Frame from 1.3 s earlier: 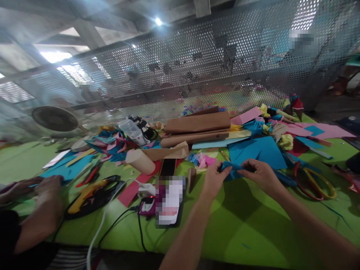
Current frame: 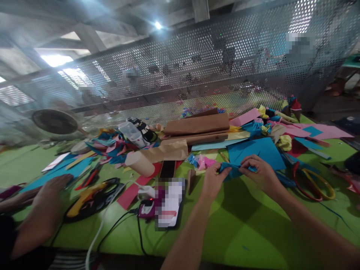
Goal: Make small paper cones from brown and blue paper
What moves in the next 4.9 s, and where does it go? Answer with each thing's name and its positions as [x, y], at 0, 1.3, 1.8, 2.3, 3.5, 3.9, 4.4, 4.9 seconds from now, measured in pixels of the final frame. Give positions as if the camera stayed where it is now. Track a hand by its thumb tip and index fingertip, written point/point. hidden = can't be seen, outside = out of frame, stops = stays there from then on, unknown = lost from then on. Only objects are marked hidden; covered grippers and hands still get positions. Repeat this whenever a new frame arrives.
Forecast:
small blue paper piece: [232, 170] [235, 173] [228, 169] [221, 165] [232, 174] [231, 173] [233, 173] [234, 166]
left hand: [231, 168]/[227, 173] [234, 168]/[235, 165] unknown
right hand: [240, 167]/[242, 171] [242, 168]/[244, 162] unknown

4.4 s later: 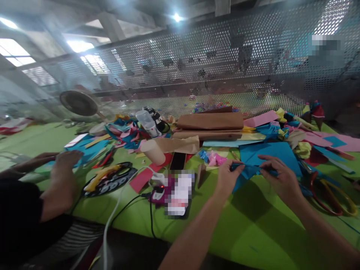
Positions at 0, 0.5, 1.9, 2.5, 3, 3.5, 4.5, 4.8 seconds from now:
small blue paper piece: [245, 173] [248, 167] [251, 174] [259, 180] [259, 177] [260, 176] [244, 162] [245, 161]
left hand: [243, 166]/[244, 164] [242, 165]/[241, 164] [248, 169]/[248, 173] [251, 173]/[251, 177] [248, 170]/[250, 170] [247, 170]/[248, 173] [247, 166]/[246, 166] [248, 166]/[246, 167]
right hand: [260, 169]/[260, 170] [266, 162]/[264, 160] [254, 171]/[254, 172] [257, 169]/[257, 171] [260, 166]/[261, 167] [262, 166]/[263, 167] [254, 169]/[254, 168] [254, 169]/[254, 171]

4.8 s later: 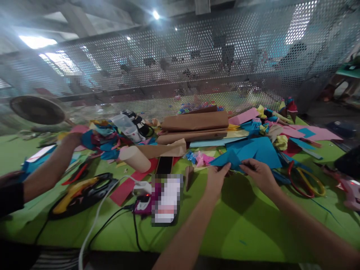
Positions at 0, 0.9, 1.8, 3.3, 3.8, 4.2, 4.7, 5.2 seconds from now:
small blue paper piece: [231, 159] [231, 173] [231, 177] [239, 161] [239, 159] [240, 158] [234, 165] [229, 174]
left hand: [233, 163]/[232, 164] [231, 167]/[232, 164] [232, 170]/[235, 168] [231, 164]/[231, 169] [228, 163]/[229, 164] [228, 164]/[228, 165] [228, 163]/[226, 168] [230, 165]/[230, 166]
right hand: [239, 165]/[240, 167] [241, 167]/[241, 165] [238, 169]/[238, 166] [246, 160]/[248, 161] [250, 157]/[252, 159] [252, 155]/[255, 157] [243, 162]/[245, 163] [237, 169]/[239, 170]

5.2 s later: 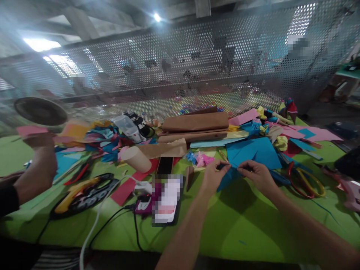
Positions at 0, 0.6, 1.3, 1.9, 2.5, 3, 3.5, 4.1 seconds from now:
small blue paper piece: [229, 175] [230, 176] [231, 180] [233, 180] [232, 171] [238, 166] [239, 167] [244, 172]
left hand: [230, 165]/[230, 166] [232, 168]/[233, 168] [232, 169]/[233, 170] [234, 171]/[235, 173] [229, 164]/[228, 167] [230, 166]/[226, 173] [233, 168]/[231, 167] [230, 169]/[233, 165]
right hand: [237, 169]/[238, 171] [239, 168]/[239, 170] [241, 164]/[241, 167] [239, 166]/[241, 170] [234, 173]/[241, 176] [239, 166]/[245, 170] [241, 167]/[244, 165] [245, 167]/[245, 165]

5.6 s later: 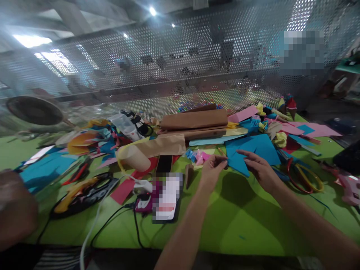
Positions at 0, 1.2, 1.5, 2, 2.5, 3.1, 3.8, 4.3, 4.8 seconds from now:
small blue paper piece: [237, 162] [234, 161] [233, 159] [237, 157] [238, 156] [239, 156] [239, 157] [239, 157] [241, 169]
left hand: [228, 162]/[226, 159] [232, 161]/[230, 171] [232, 161]/[228, 170] [231, 161]/[228, 170] [228, 159]/[227, 170] [229, 163]/[228, 173] [234, 165]/[230, 173] [232, 164]/[229, 171] [235, 169]/[237, 170]
right hand: [243, 160]/[238, 153] [240, 166]/[240, 161] [238, 167]/[237, 157] [243, 159]/[245, 162] [246, 156]/[249, 160] [247, 156]/[250, 161] [238, 163]/[239, 166] [247, 158]/[246, 155] [250, 165]/[247, 165]

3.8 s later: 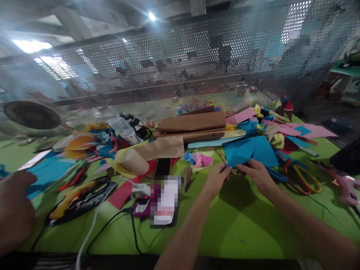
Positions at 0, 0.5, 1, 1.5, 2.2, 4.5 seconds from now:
small blue paper piece: [237, 159] [237, 158] [239, 171] [234, 164] [233, 165] [223, 164]
red and yellow scissors: [295, 173] [295, 173] [295, 173] [295, 173] [295, 173] [262, 195]
left hand: [233, 167]/[229, 175] [230, 166]/[228, 173] [233, 171]/[235, 172] [232, 167]/[229, 168] [228, 164]/[227, 173] [223, 160]/[223, 171]
right hand: [236, 164]/[238, 168] [245, 160]/[245, 157] [248, 167]/[245, 167] [237, 167]/[244, 174] [234, 170]/[242, 177] [247, 198]/[244, 188]

